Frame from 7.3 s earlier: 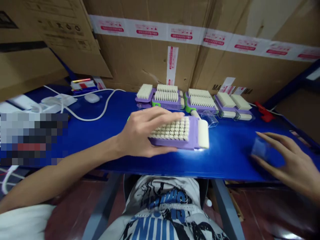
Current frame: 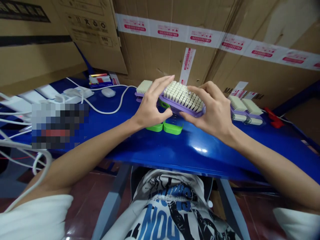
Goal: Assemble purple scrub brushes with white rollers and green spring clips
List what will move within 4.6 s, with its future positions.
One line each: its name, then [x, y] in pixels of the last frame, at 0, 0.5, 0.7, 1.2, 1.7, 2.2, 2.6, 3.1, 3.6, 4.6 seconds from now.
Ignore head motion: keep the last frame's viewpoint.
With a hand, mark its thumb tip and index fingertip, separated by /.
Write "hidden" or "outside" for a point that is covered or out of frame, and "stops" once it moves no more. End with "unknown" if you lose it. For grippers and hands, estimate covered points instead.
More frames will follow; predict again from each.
purple scrub brush: [183, 100] [188, 102] [190, 105] [187, 92] [177, 98] [178, 98] stops
green spring clip: [154, 127] [154, 127] [154, 127] [154, 127] [154, 127] [154, 127] [154, 127] [142, 124] [140, 119] [142, 120]
green spring clip: [173, 129] [173, 129] [173, 129] [173, 129] [173, 129] [173, 129] [173, 129] [162, 126] [159, 122] [161, 123]
green spring clip: [164, 104] [165, 98] [164, 99] [143, 75] [157, 98] [164, 89] [185, 66] [181, 128] [178, 126] [178, 126]
left hand: [176, 111]/[178, 77] [175, 111]/[179, 79] [170, 111]/[175, 87] [147, 90]/[145, 64] [149, 103]/[167, 93] [160, 98]/[171, 77] [166, 109]/[170, 102] [154, 128]/[152, 125] [151, 123]/[150, 121] [157, 125]/[153, 121]
right hand: [179, 112]/[185, 89] [182, 114]/[190, 92] [188, 115]/[190, 94] [188, 100]/[189, 82] [178, 104]/[178, 91] [160, 82]/[163, 83] [188, 70]/[188, 64] [192, 132]/[188, 136] [187, 131]/[181, 122] [182, 127]/[181, 124]

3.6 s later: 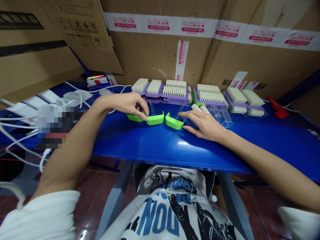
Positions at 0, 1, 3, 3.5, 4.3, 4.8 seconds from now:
left hand: [147, 120]/[146, 119] [153, 123]/[149, 118] [150, 95]/[150, 96] [149, 96]/[149, 96] [141, 92]/[137, 84] [141, 94]/[137, 85]

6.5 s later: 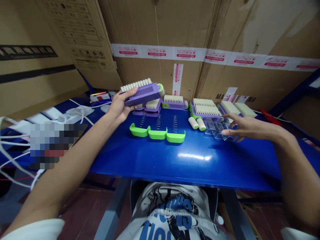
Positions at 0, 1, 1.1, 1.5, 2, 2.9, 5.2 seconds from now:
purple scrub brush: [141, 93] [180, 143] [176, 146] [172, 148] [172, 150] [163, 149] [127, 90]
white roller with green ends: [161, 90] [213, 139] [204, 141] [197, 144] [191, 146] [169, 130] [196, 123]
left hand: [138, 88]/[136, 90] [182, 168]/[185, 128] [185, 170]/[191, 140] [183, 155]/[187, 140] [179, 155]/[185, 146] [171, 158]/[168, 123] [143, 90]/[148, 91]
right hand: [218, 129]/[219, 121] [206, 150]/[197, 128] [196, 152]/[191, 132] [186, 151]/[181, 134] [184, 156]/[179, 135] [164, 132]/[164, 125] [127, 108]/[118, 68]

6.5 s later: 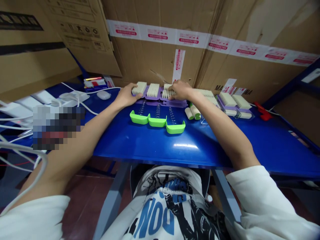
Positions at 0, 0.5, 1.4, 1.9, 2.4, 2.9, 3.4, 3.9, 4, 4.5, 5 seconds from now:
purple scrub brush: hidden [172, 87] [177, 61] [155, 73] [169, 93] [170, 95] [168, 93] [161, 106] [159, 109] [162, 102] [196, 81]
green spring clip: hidden hidden [171, 52] [134, 71] [153, 90] [152, 90] [149, 85] [138, 110] [138, 114] [139, 102] [133, 76]
clear plastic cover: hidden hidden hidden hidden [187, 117] [189, 118] [188, 115] [189, 117] [189, 117] [189, 119] [217, 105]
left hand: [142, 95]/[138, 86] [145, 98]/[138, 86] [149, 90]/[136, 73] [149, 72]/[143, 46] [157, 97]/[160, 79] [157, 95]/[159, 80] [156, 96]/[157, 77] [127, 64]/[159, 92] unknown
right hand: [169, 99]/[168, 91] [171, 90]/[171, 85] [172, 51]/[175, 47] [143, 88]/[137, 45] [162, 100]/[155, 72] [166, 100]/[157, 73] [165, 100]/[158, 73] [161, 117]/[140, 90] [159, 119]/[138, 95] [159, 110]/[144, 84] [188, 91]/[183, 60]

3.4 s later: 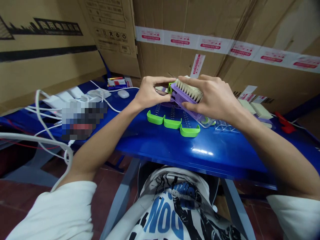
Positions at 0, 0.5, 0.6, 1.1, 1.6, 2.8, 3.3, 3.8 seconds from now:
purple scrub brush: [187, 97] [181, 109] [180, 112] [183, 106] [219, 88] [220, 114] [195, 110] [180, 92]
green spring clip: [170, 88] [160, 111] [160, 115] [162, 104] [157, 79] [171, 108] stops
clear plastic cover: [206, 121] [207, 122] [207, 123] [208, 125] [240, 114] [232, 138] [220, 127] [268, 109]
left hand: [176, 99]/[178, 81] [158, 69]/[179, 95] unknown
right hand: [184, 104]/[180, 78] [182, 120]/[165, 93] [180, 122]/[162, 97] [180, 114]/[167, 87] [210, 97]/[208, 67] [213, 121]/[218, 95] [206, 131]/[210, 101] [284, 87]/[254, 106]

